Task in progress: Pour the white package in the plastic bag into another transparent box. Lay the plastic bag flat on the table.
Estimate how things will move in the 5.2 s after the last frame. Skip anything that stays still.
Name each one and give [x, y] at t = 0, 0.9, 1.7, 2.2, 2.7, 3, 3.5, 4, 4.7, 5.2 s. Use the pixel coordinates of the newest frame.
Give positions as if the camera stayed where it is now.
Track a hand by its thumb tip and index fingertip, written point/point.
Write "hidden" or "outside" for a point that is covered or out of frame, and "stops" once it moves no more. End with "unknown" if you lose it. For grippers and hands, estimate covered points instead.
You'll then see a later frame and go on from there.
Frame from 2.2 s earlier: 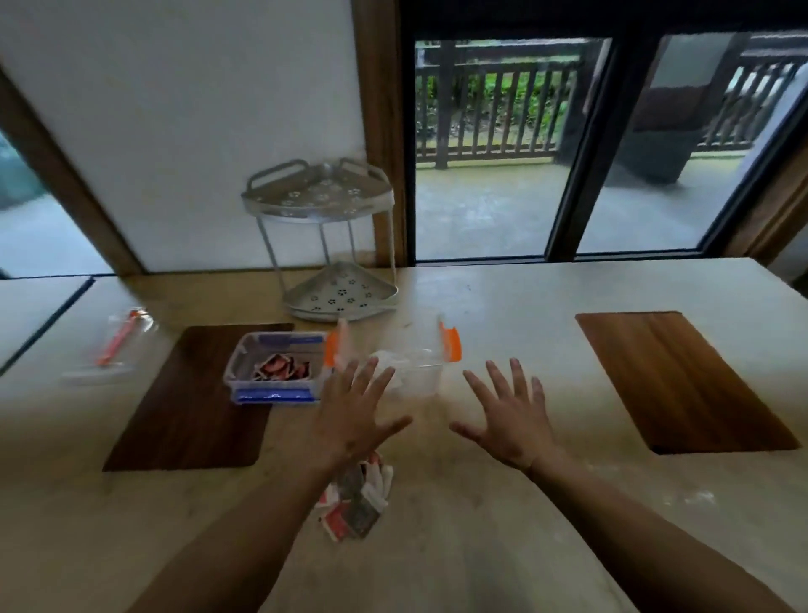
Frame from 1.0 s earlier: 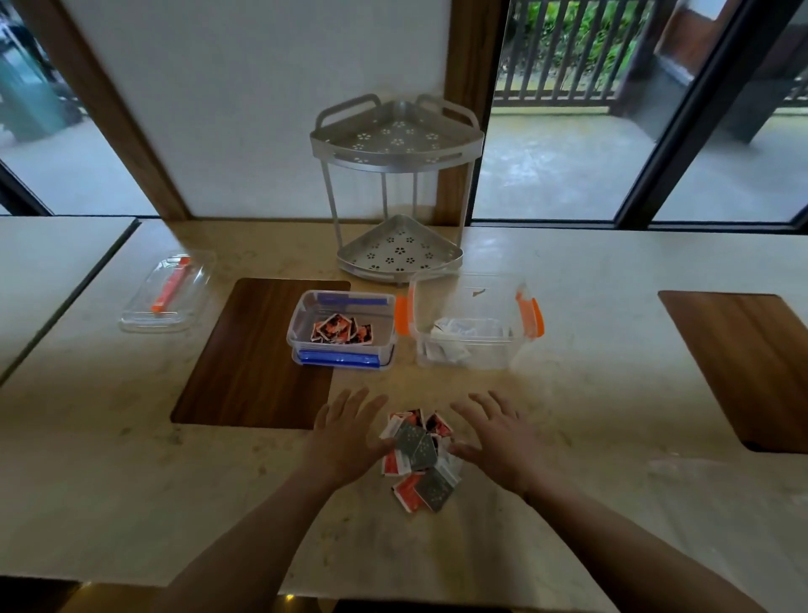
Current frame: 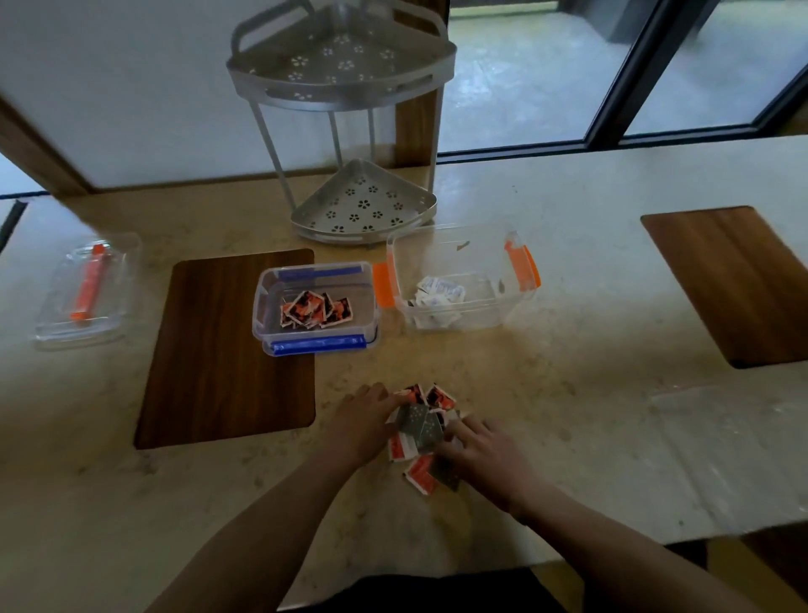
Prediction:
bunch of green packets: [420, 426] [421, 431] [425, 439] [443, 421] [448, 418] [448, 414] [453, 425] [457, 433] [411, 390] [365, 343]
bunch of green packets: [443, 470] [487, 452] [487, 438] [476, 417] [476, 417] [481, 414] [532, 424] [514, 419] [491, 390] [416, 355]
left hand: [401, 418]/[408, 394] [407, 446]/[417, 416] [424, 445]/[418, 432] [442, 432]/[450, 408] [448, 424]/[452, 408] [450, 422]/[453, 404] [445, 432]/[453, 414] [448, 441]/[451, 425] [419, 393]/[415, 373] [375, 347]/[367, 326]
right hand: [452, 469]/[434, 443] [489, 440]/[483, 434] [487, 445]/[481, 430] [482, 423]/[470, 411] [472, 419]/[468, 416] [474, 416]/[476, 412] [540, 429]/[541, 421] [514, 427]/[518, 420] [492, 400]/[493, 394] [420, 365]/[415, 364]

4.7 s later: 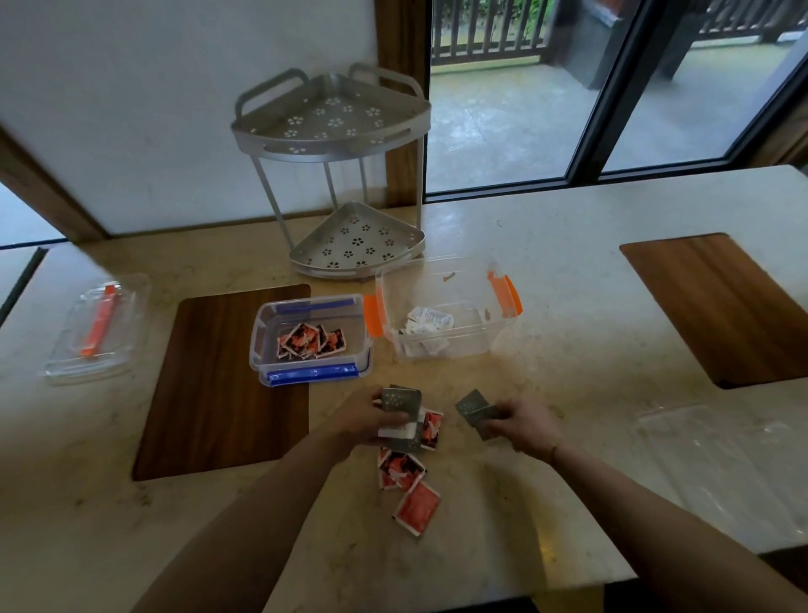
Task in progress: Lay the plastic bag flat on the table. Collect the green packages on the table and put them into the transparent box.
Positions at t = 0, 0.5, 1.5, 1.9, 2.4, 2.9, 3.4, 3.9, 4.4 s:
bunch of green packets: [400, 415] [353, 369] [435, 283] [434, 306] [434, 315] stops
bunch of green packets: [478, 413] [401, 379] [458, 285] [449, 297] [449, 310] stops
left hand: [407, 418]/[404, 398] [363, 372]/[356, 353] [444, 289]/[437, 284] [443, 313]/[432, 313] [432, 312]/[425, 307] [425, 304]/[419, 284] [393, 335]/[383, 314] [377, 445]/[373, 417] [393, 469]/[409, 437]
right hand: [480, 423]/[481, 418] [406, 388]/[401, 387] [463, 292]/[467, 300] [453, 301]/[458, 304] [459, 317]/[458, 317] [457, 292]/[463, 293] [434, 320]/[439, 306] [441, 432]/[439, 408] [417, 503]/[402, 477]

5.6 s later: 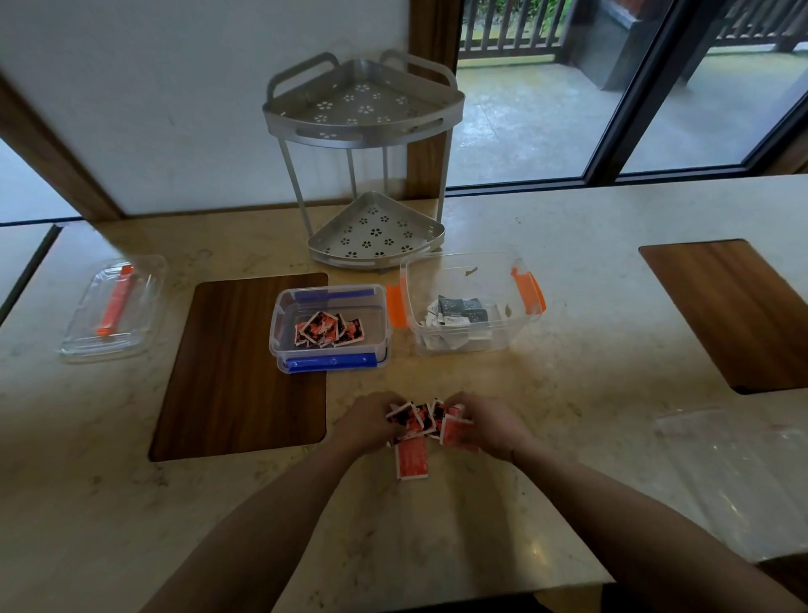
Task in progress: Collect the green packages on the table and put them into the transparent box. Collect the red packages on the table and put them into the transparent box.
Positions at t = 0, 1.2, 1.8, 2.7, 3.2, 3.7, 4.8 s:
bunch of red packets: [409, 432] [408, 433] [413, 469] [382, 435] [314, 370] [305, 319] [322, 335]
bunch of red packets: [453, 426] [456, 421] [485, 464] [443, 444] [372, 364] [344, 317] [349, 336]
left hand: [406, 429]/[406, 404] [402, 428]/[404, 410] [403, 453]/[428, 446] [378, 435]/[381, 421] [309, 375]/[316, 348] [305, 310]/[300, 301] [315, 327]/[318, 317]
right hand: [451, 438]/[445, 406] [455, 426]/[459, 411] [483, 461]/[490, 445] [437, 435]/[446, 430] [354, 354]/[364, 353] [341, 301]/[344, 296] [345, 325]/[348, 319]

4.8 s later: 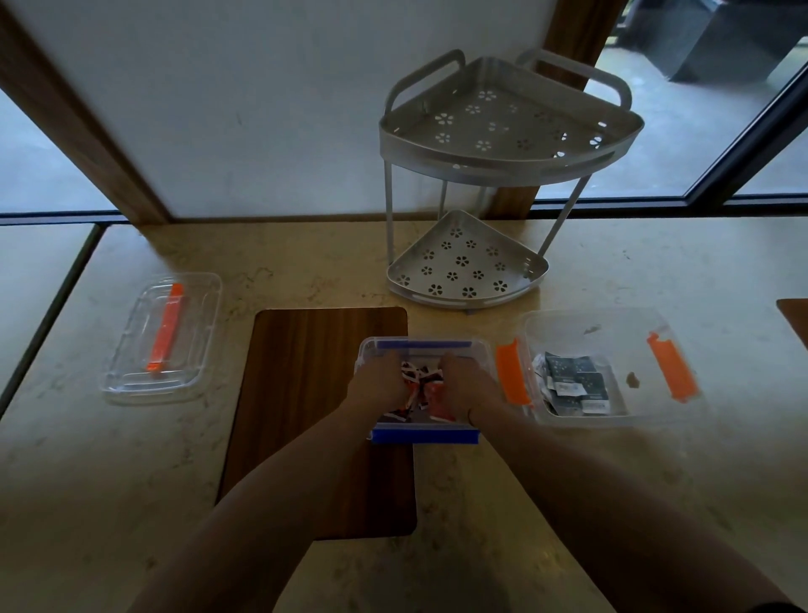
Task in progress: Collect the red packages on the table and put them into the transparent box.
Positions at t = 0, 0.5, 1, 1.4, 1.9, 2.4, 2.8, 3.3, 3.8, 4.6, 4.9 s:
left hand: [401, 384]/[402, 369] [401, 378]/[398, 356] [424, 375]/[409, 328] [456, 403]/[421, 297] [547, 422]/[520, 314] outside outside outside outside outside outside
right hand: [437, 385]/[439, 376] [433, 380]/[433, 363] [446, 374]/[457, 328] [484, 390]/[508, 302] [600, 420]/[622, 330] outside outside outside outside outside outside

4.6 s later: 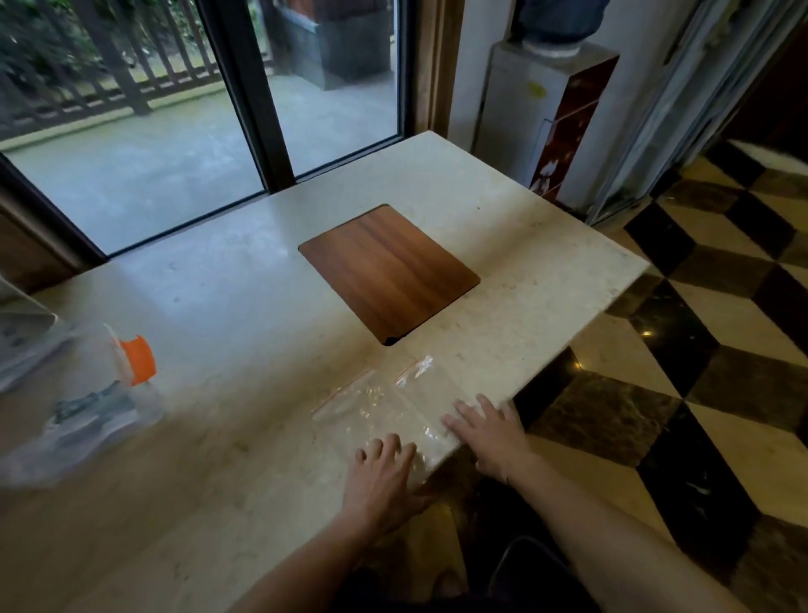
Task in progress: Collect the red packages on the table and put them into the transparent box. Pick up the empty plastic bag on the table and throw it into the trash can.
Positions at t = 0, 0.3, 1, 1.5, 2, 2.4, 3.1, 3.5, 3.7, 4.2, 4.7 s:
larger clear plastic bag: [366, 423] [375, 432] [374, 416] [459, 386] [575, 473] outside outside outside [606, 608] [559, 603] hidden
smaller clear plastic bag: [432, 389] [445, 397] [465, 402] [540, 427] [662, 554] outside outside outside outside outside hidden
left hand: [428, 495]/[410, 447] [409, 492]/[405, 464] [384, 449]/[395, 442] [452, 418]/[464, 413] [555, 492]/[569, 490] [681, 590]/[688, 591] outside [628, 606]/[635, 612] [581, 596]/[587, 602] [543, 593]/[548, 599] [520, 586]/[521, 584]
right hand: [477, 454]/[446, 410] [474, 452]/[452, 422] [481, 428]/[476, 418] [544, 443]/[557, 454] [690, 576]/[689, 557] outside outside outside outside outside outside

